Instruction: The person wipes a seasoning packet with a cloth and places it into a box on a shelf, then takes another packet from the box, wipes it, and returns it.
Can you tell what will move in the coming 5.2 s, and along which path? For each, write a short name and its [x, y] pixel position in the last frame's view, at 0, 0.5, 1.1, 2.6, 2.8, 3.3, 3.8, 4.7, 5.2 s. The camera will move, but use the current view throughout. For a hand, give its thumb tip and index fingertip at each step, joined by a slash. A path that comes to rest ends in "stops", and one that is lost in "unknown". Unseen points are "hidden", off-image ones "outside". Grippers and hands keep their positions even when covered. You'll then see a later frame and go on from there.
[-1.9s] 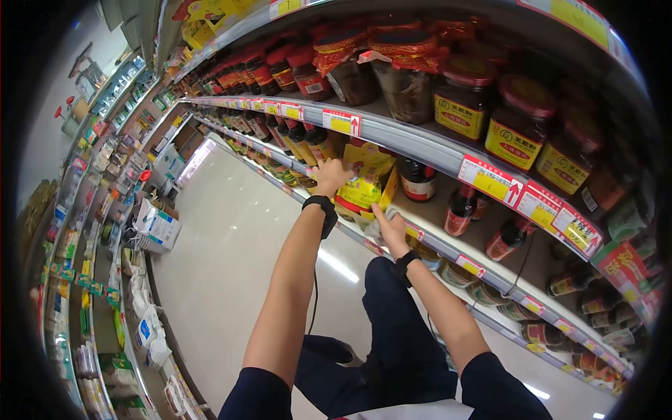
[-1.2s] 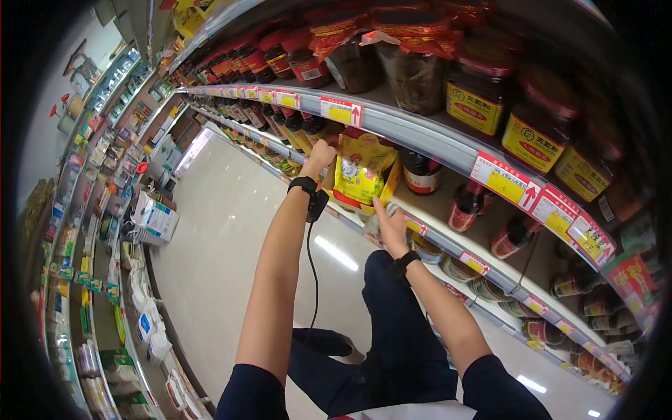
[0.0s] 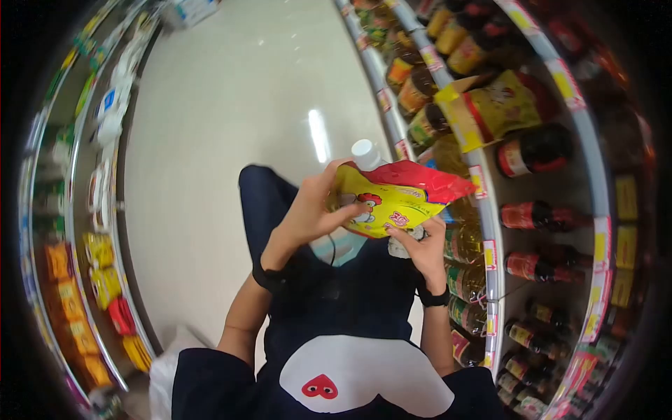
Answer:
yellow and red spouted seasoning packet: [397, 199] [315, 225] [324, 233] [323, 242] [323, 242] [322, 242] [322, 250] [276, 253] [295, 238]
gray cleaning cloth: [404, 240] [394, 235] [378, 195] [350, 218] [351, 218] [350, 218] [338, 226] [261, 234] [274, 218]
left hand: [363, 207]/[359, 167] [279, 211]/[306, 204] [282, 229]/[315, 217] [302, 234]/[325, 225] [303, 234]/[328, 223] [309, 233]/[334, 222] [309, 231]/[329, 227] [227, 243]/[261, 223] [223, 233]/[267, 209]
right hand: [390, 232]/[397, 217] [399, 217]/[397, 204] [377, 208]/[390, 191] [346, 258]/[318, 220] [347, 257]/[318, 220] [347, 256]/[319, 218] [338, 257]/[315, 218] [272, 260]/[254, 221] [282, 250]/[261, 205]

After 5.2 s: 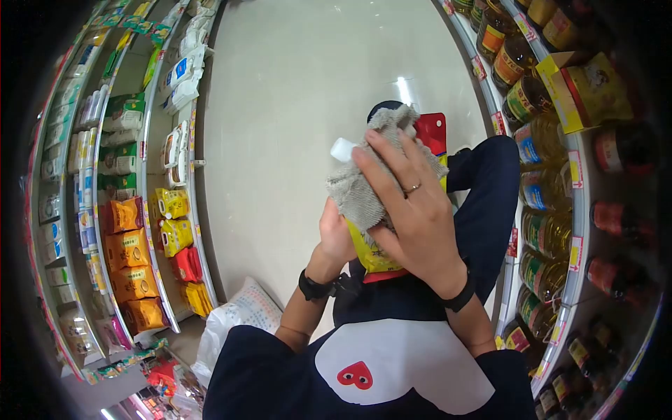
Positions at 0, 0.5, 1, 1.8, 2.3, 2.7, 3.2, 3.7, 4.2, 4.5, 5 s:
yellow and red spouted seasoning packet: [394, 197] [391, 195] [391, 196] [386, 189] [406, 189] [396, 189] stops
gray cleaning cloth: [376, 170] [440, 154] [433, 154] [423, 159] [379, 179] [438, 161] [404, 165] [383, 195] [376, 199] [416, 188] [437, 181]
left hand: [311, 185]/[365, 162] [322, 163]/[383, 152] [328, 166]/[372, 152] [334, 153]/[372, 143] [358, 154]/[390, 153] [362, 159]/[387, 158] [354, 156]/[388, 153] [347, 158]/[383, 154] stops
right hand: [379, 209]/[363, 153] [443, 173]/[451, 124] [439, 185]/[439, 140] [439, 193]/[432, 166] [389, 204]/[379, 175] [441, 178]/[445, 149] [408, 192]/[403, 171] [394, 222]/[387, 191] [395, 223]/[371, 205] [423, 211]/[414, 188] [445, 196]/[439, 168]

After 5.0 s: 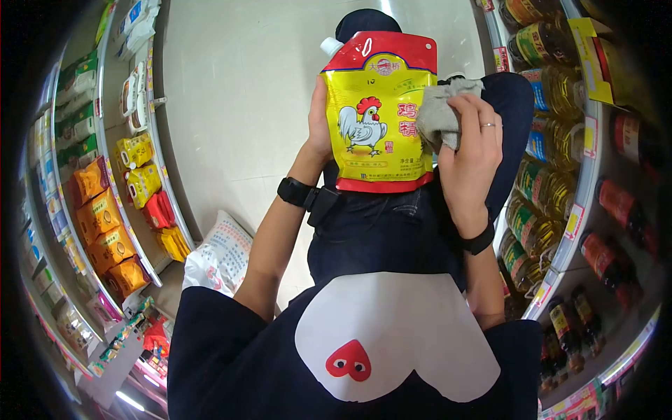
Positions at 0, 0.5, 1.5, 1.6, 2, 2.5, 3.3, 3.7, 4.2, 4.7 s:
gray cleaning cloth: [445, 113] [427, 102] [385, 128] [399, 126] [402, 123] [377, 111] [362, 109] [412, 126] [422, 84] [372, 141]
right hand: [453, 134]/[451, 99] [427, 133]/[422, 112] [400, 141]/[380, 110] [408, 143]/[391, 109] [394, 137]/[399, 100] [367, 151]/[356, 111] [365, 148]/[349, 108] [413, 151]/[397, 114] [418, 110]/[412, 74] [373, 167]/[359, 141]

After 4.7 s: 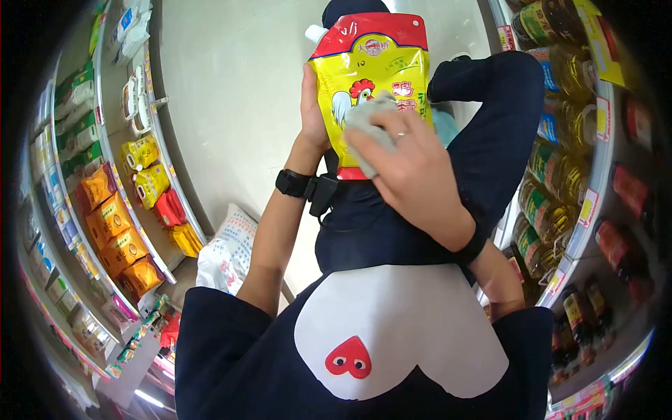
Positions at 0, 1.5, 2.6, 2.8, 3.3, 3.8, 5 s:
gray cleaning cloth: [373, 128] [369, 126] [414, 145] [443, 107] [417, 150] [348, 137] [344, 147]
right hand: [376, 155]/[358, 128] [381, 149]/[356, 117] [419, 169]/[405, 155] [438, 130]/[432, 105] [412, 163]/[424, 121] [362, 169]/[340, 153] [349, 170]/[342, 135]

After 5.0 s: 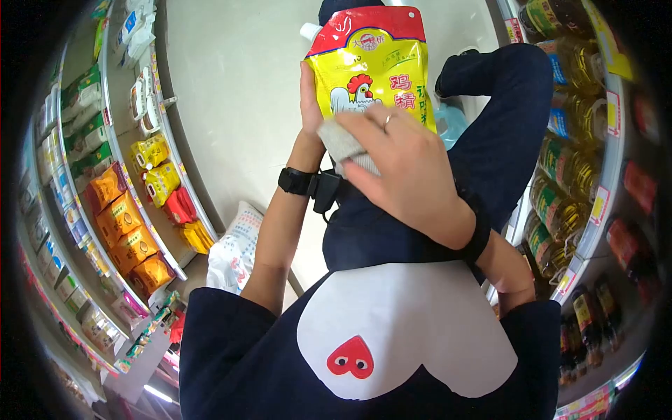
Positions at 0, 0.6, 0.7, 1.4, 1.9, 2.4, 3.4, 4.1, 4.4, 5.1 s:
yellow and red spouted seasoning packet: [372, 89] [370, 90] [370, 90] [368, 90] [370, 92] [372, 91] [393, 96] hidden hidden hidden
gray cleaning cloth: [346, 143] [414, 161] [435, 130] [406, 142] [408, 124] [386, 101] [480, 113] hidden hidden hidden
left hand: [297, 64]/[350, 53] [290, 65]/[347, 49] [292, 64]/[350, 47] [297, 60]/[351, 49] [297, 64]/[352, 52] [293, 63]/[351, 46] [325, 83]/[369, 75] unknown
right hand: [352, 166]/[344, 131] [419, 163]/[424, 141] [438, 139]/[444, 112] [418, 156]/[408, 120] [411, 156]/[411, 112] [396, 126]/[386, 89] [437, 133]/[435, 99] unknown

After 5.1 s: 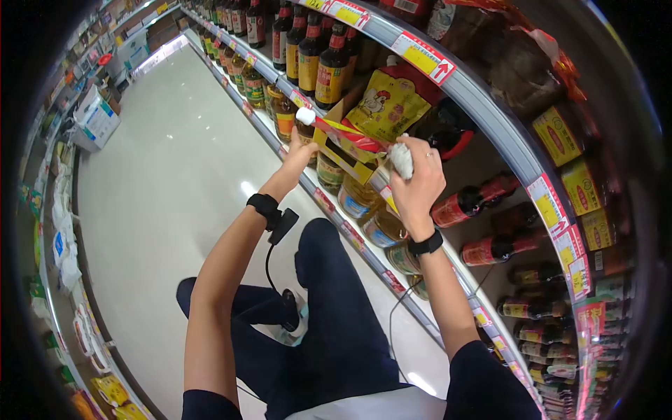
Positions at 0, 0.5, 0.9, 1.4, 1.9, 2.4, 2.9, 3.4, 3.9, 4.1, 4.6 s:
yellow and red spouted seasoning packet: [391, 105] [391, 105] [391, 105] [388, 101] [391, 102] [380, 102] [365, 103] [338, 94] [248, 159] [272, 264] [310, 324]
gray cleaning cloth: [401, 160] [402, 127] [402, 115] [397, 77] [400, 73] [389, 72] [368, 85] [348, 87] [285, 190] [274, 306] [289, 329]
left hand: [320, 145]/[305, 120] [344, 152]/[314, 138] [343, 159]/[311, 143] [348, 173]/[324, 152] [338, 171]/[323, 152] [342, 77]/[338, 69] [294, 108]/[297, 113] [305, 132]/[335, 140] [211, 205]/[229, 184] [221, 292]/[258, 259] [271, 344]/[305, 319]
right hand: [398, 167]/[402, 142] [387, 114]/[387, 113] [388, 92]/[398, 88] [390, 84]/[404, 78] [395, 83]/[407, 69] [389, 74]/[400, 62] [382, 84]/[382, 73] [367, 78]/[364, 77] [260, 150]/[260, 135] [256, 287]/[244, 283] [279, 330]/[263, 312]

